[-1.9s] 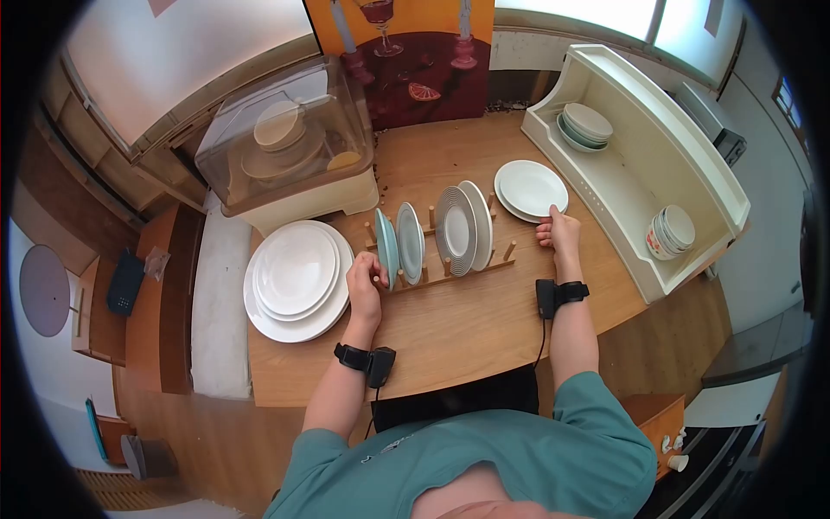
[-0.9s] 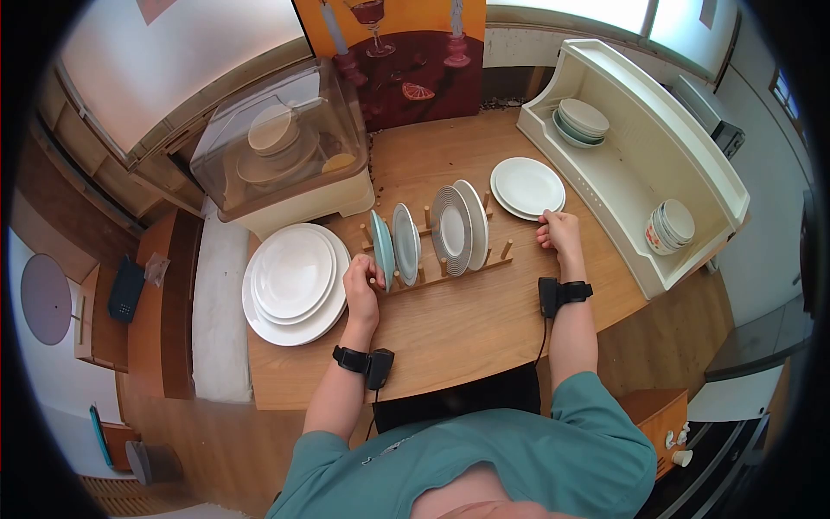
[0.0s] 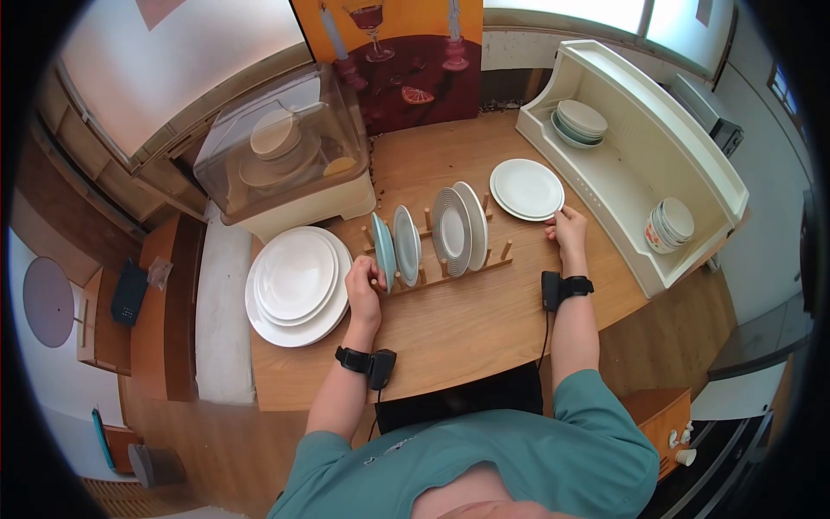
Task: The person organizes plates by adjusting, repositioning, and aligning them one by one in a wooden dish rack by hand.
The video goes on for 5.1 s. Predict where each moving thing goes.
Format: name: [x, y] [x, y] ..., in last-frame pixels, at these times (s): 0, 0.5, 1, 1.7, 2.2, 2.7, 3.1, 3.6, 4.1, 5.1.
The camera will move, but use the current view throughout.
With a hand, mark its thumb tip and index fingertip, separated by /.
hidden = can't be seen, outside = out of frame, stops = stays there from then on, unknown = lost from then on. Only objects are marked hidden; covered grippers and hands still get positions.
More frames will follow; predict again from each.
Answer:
left hand: [363, 257]/[374, 274] [372, 257]/[381, 276] [357, 262]/[367, 271] [364, 259]/[367, 257] [364, 262]/[379, 283] [341, 266]/[373, 290] [346, 264]/[372, 291] stops
right hand: [556, 210]/[551, 206] [561, 221]/[554, 221] [529, 208]/[528, 221] [491, 225]/[499, 251] [490, 233]/[494, 227] [479, 246]/[480, 205] [477, 242]/[484, 204] [471, 250]/[481, 200] [464, 248]/[470, 211] [481, 236]/[482, 210]

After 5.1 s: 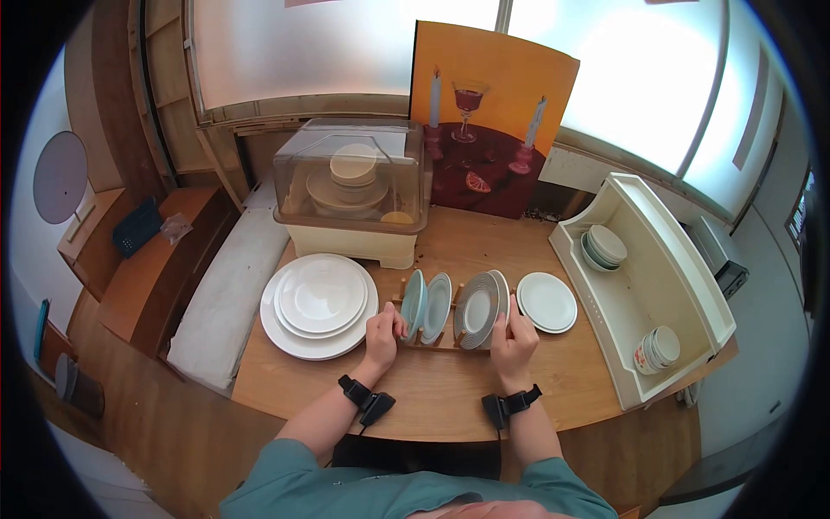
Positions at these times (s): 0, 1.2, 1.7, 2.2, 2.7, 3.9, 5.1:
plain white deep plate: [499, 301] [533, 299] [514, 304] [512, 308] [517, 302] stops
left hand: [386, 304]/[395, 332] [384, 303]/[396, 332] [386, 302]/[397, 331] [384, 303]/[396, 331] [390, 305]/[397, 333] [402, 313]/[405, 337] [403, 308]/[405, 336]
right hand: [504, 317]/[512, 297] [553, 314]/[565, 298] [532, 312]/[541, 294] [527, 315]/[537, 303] [494, 328]/[498, 340] [494, 321]/[506, 298] [488, 326]/[504, 300]

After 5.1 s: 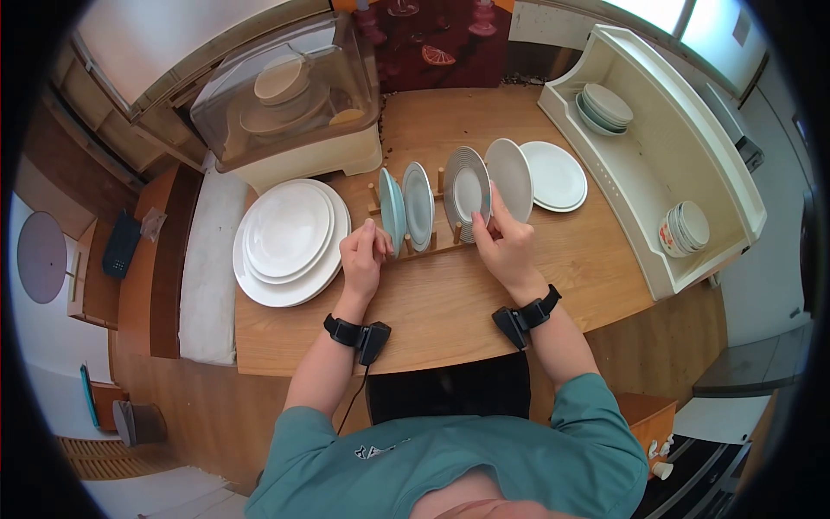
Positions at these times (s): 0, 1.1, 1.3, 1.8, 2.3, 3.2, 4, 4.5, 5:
left hand: [367, 220]/[380, 252] [463, 413]/[448, 412] [451, 407]/[432, 402] [454, 393]/[444, 397] [461, 403]/[456, 402] [470, 421]/[448, 419] [481, 421]/[475, 417] [367, 214]/[368, 238] [377, 215]/[382, 239]

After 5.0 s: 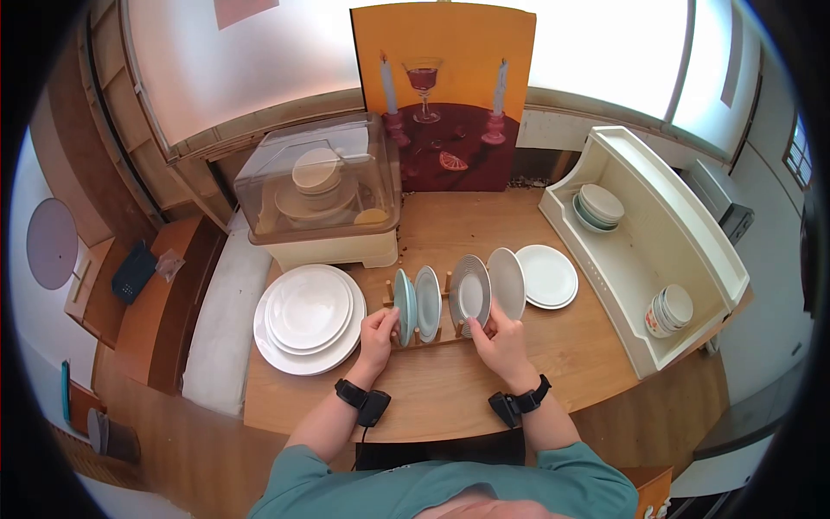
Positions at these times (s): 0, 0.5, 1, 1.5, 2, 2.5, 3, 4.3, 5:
right hand: [473, 321]/[487, 286] [471, 323]/[482, 289] [471, 323]/[484, 287] [472, 324]/[488, 289] [474, 321]/[490, 286] [479, 318]/[489, 287] [479, 315]/[495, 288] [503, 319]/[489, 337] [497, 478]/[499, 471]

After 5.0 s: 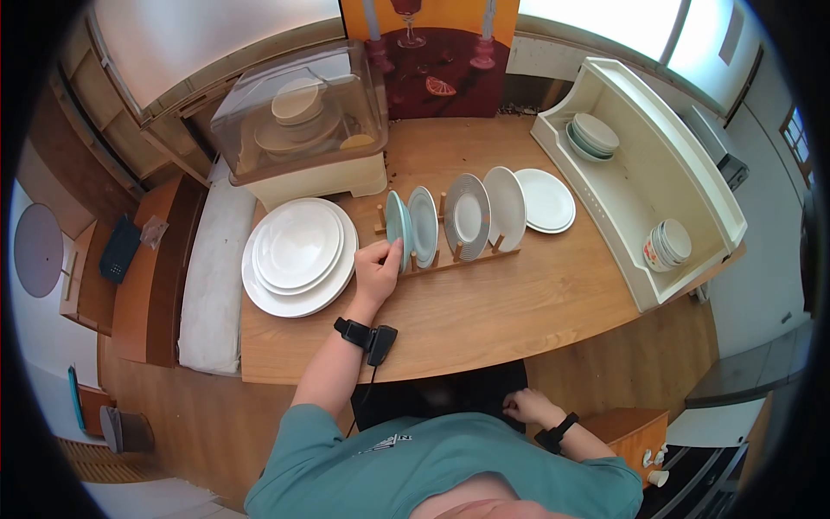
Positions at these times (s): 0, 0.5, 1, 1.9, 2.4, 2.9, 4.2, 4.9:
right hand: [503, 414]/[505, 407] [496, 429]/[496, 424] [496, 427]/[498, 421] [489, 432]/[493, 416] [507, 398]/[524, 393] [488, 396]/[528, 386] [524, 394]/[524, 388] [518, 377]/[519, 380]

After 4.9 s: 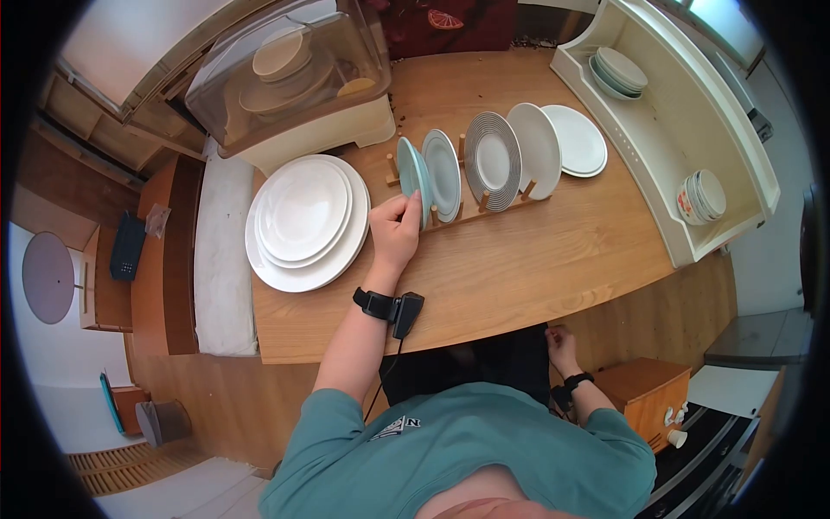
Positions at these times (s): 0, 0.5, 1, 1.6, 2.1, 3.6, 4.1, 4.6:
right hand: [549, 331]/[549, 333] [507, 356]/[532, 322] [505, 384]/[519, 341] [516, 396]/[523, 359] [554, 361]/[557, 355] [535, 387]/[535, 386] [535, 370]/[538, 369] [529, 384]/[535, 369]

